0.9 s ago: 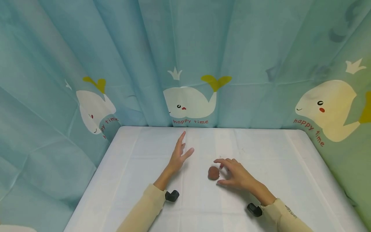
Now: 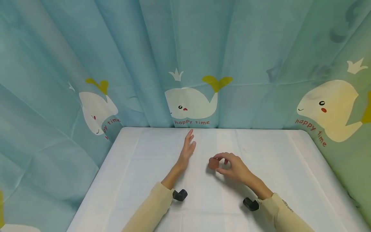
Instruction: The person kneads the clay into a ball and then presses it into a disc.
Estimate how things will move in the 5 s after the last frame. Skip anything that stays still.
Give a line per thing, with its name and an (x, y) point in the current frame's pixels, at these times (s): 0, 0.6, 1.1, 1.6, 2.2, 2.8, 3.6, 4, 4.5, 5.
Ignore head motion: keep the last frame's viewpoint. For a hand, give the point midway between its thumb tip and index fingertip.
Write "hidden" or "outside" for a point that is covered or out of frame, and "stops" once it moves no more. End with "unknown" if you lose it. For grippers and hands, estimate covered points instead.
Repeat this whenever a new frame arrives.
brown clay lump: (213, 164) (210, 152) (213, 153) (217, 155) (221, 157) (220, 159) (214, 156) (219, 157) (214, 156) (225, 155)
left hand: (193, 136) (207, 131) (209, 131) (212, 132) (213, 132) (216, 138) (206, 128) (214, 134) (209, 126) (220, 133)
right hand: (216, 165) (212, 154) (215, 145) (222, 134) (229, 135) (230, 131) (224, 138) (228, 131) (223, 138) (237, 125)

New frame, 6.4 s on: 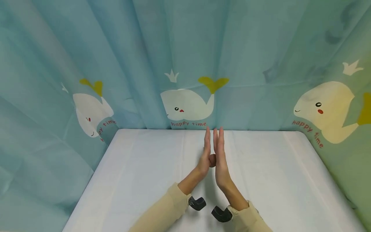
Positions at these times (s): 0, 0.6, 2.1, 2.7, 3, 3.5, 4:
left hand: (206, 131) (205, 125) (205, 129) (204, 129) (214, 136) (203, 130) (206, 136)

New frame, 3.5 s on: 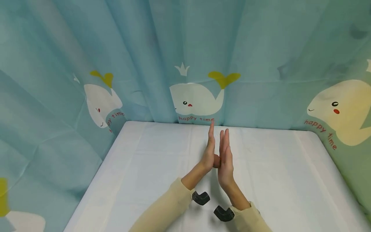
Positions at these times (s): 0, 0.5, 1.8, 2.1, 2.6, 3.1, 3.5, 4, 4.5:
left hand: (212, 126) (215, 132) (220, 133) (220, 135) (219, 133) (212, 128) (216, 132) (211, 128) (215, 131)
right hand: (228, 138) (234, 130) (232, 134) (234, 134) (232, 133) (228, 133) (232, 127) (226, 136) (229, 135)

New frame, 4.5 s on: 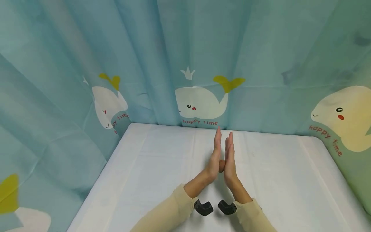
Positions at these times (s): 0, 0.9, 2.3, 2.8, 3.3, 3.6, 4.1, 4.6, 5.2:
left hand: (219, 133) (216, 131) (225, 139) (222, 138) (220, 135) (225, 138) (220, 129) (223, 133) (226, 137)
right hand: (233, 139) (231, 140) (238, 135) (237, 137) (233, 141) (241, 134) (234, 136) (238, 133) (238, 130)

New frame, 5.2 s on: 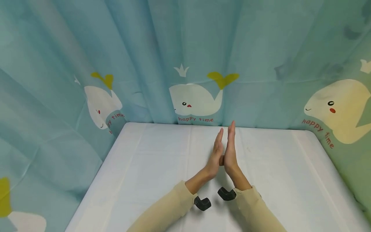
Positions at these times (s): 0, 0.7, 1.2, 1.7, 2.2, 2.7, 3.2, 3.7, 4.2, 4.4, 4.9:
left hand: (221, 134) (215, 127) (215, 125) (222, 132) (219, 133) (220, 132) (214, 127) (214, 128) (218, 130) (218, 125) (222, 130)
right hand: (233, 127) (227, 130) (230, 132) (244, 124) (236, 127) (236, 132) (229, 136) (231, 132) (237, 127) (233, 135) (238, 130)

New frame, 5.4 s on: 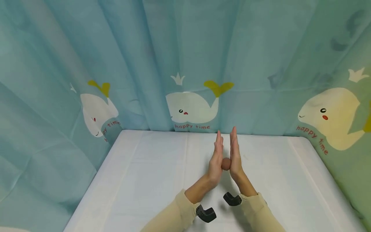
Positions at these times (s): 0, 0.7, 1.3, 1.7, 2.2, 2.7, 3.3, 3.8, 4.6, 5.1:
brown clay lump: (226, 164) (221, 165) (220, 165) (220, 166) (217, 167) (217, 169) (221, 168) (222, 167) (218, 165) (221, 163)
left hand: (218, 137) (215, 133) (215, 135) (217, 135) (212, 135) (209, 133) (214, 137) (219, 141) (209, 136) (214, 138)
right hand: (236, 133) (229, 139) (228, 136) (228, 136) (224, 139) (225, 142) (230, 136) (233, 132) (226, 137) (230, 132)

